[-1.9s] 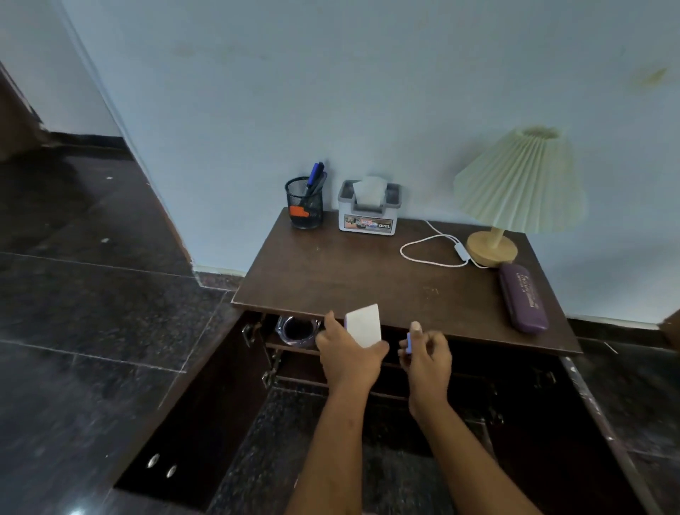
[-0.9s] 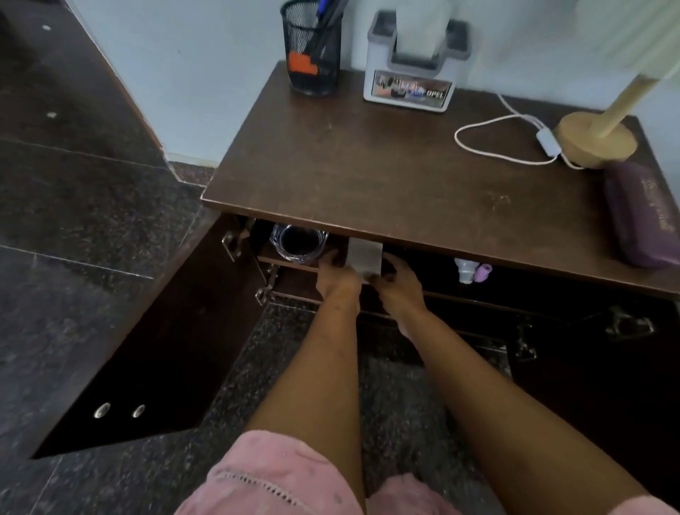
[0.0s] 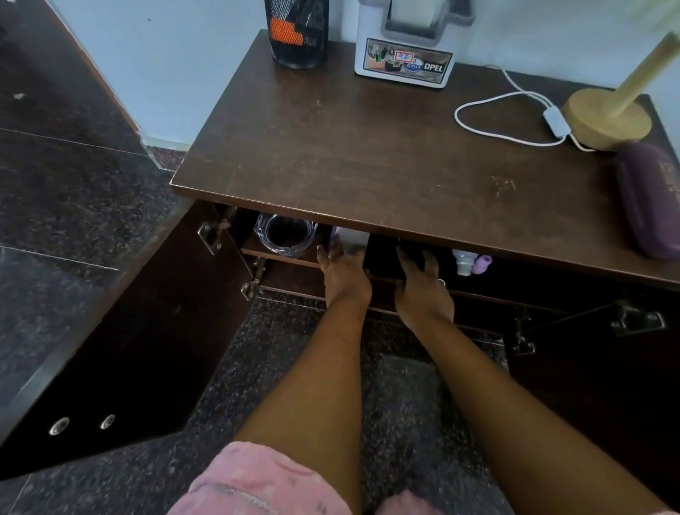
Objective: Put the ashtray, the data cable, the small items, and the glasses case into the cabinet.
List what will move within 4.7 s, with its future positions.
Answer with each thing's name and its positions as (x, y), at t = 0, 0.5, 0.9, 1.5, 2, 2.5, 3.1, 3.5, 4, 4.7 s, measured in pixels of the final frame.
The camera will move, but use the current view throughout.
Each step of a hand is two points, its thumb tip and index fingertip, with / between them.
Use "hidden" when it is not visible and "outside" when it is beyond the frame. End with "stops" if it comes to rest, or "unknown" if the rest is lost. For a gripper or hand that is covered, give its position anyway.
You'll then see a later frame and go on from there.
small blue bottle: hidden hidden (467, 258) (431, 255) (441, 264) (438, 262) stops
left hand: (360, 265)/(361, 243) (349, 268)/(358, 236) (400, 280)/(397, 246) (434, 271)/(435, 259) (451, 268)/(440, 262) (443, 263)/(438, 256) (441, 259)/(441, 250) (432, 259)/(434, 249) (446, 296)/(428, 261) (623, 279)/(609, 256)
right hand: (402, 282)/(401, 245) (384, 290)/(377, 255) (450, 263)/(447, 258) (436, 258)/(428, 245) (520, 272)/(512, 268) (485, 264)/(482, 261) (470, 262)/(468, 259) (462, 264)/(458, 262) (482, 290)/(489, 259) (635, 244)/(679, 199)

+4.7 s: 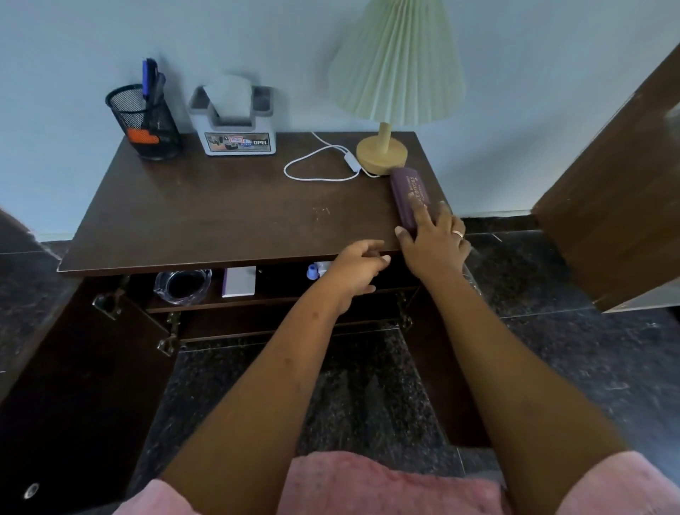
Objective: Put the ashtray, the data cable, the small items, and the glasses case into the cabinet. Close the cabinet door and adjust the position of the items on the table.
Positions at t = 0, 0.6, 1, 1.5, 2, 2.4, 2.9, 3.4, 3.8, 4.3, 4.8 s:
purple glasses case: (411, 199) (368, 233) (328, 300) (368, 281) (384, 273) (380, 270) (384, 271) (384, 271) (384, 271) hidden hidden
brown wooden cabinet door: (446, 372) (446, 372) (446, 372) (446, 372) (446, 372) (446, 372) (446, 372) (465, 373) (421, 358) (391, 338) (375, 313)
left hand: (388, 254)/(386, 242) (346, 225)/(349, 236) (336, 294)/(329, 299) (363, 296)/(361, 285) (374, 294)/(371, 281) (362, 295)/(364, 292) (372, 306)/(373, 311) (407, 362)/(398, 363) (381, 418)/(372, 402) (337, 353)/(326, 358) (292, 325)/(284, 280)
right hand: (401, 230)/(416, 198) (379, 261)/(395, 232) (347, 349)/(339, 302) (358, 299)/(381, 289) (371, 284)/(395, 275) (372, 282)/(391, 270) (391, 301)/(386, 280) (487, 352)/(500, 339) (414, 349)/(412, 342) (341, 333)/(339, 357) (307, 328)/(299, 331)

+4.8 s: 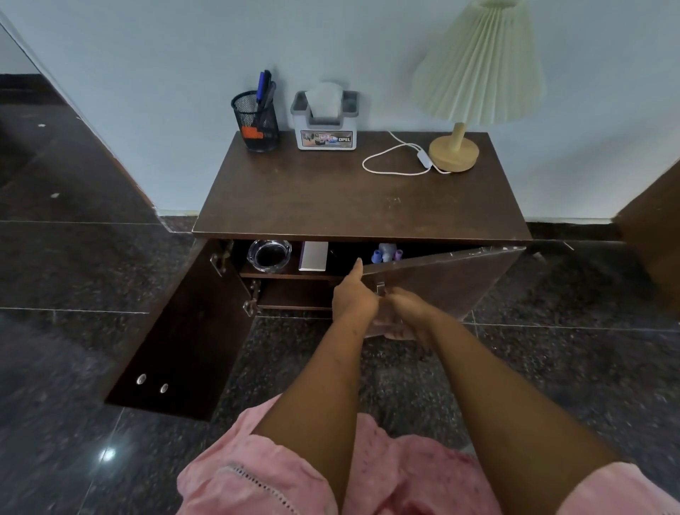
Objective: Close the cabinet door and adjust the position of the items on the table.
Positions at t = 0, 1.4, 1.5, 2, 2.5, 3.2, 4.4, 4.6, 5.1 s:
brown wooden cabinet door: (189, 334) (195, 313) (205, 320) (227, 303) (259, 298) (287, 280) (291, 272) stops
left hand: (361, 293)/(357, 255) (158, 317)/(137, 300) (125, 345)/(105, 348) (190, 334)/(197, 343) (267, 313)/(274, 320) (321, 244)/(328, 263) (329, 213)/(342, 218) (318, 159)/(327, 163) (296, 90)/(294, 116)
right hand: (373, 298)/(367, 298) (192, 320)/(210, 278) (161, 338)/(172, 291) (175, 323)/(191, 304) (262, 301)/(268, 293) (331, 276)/(355, 252) (352, 272)/(347, 262) (356, 205)/(351, 194) (357, 146)/(354, 106)

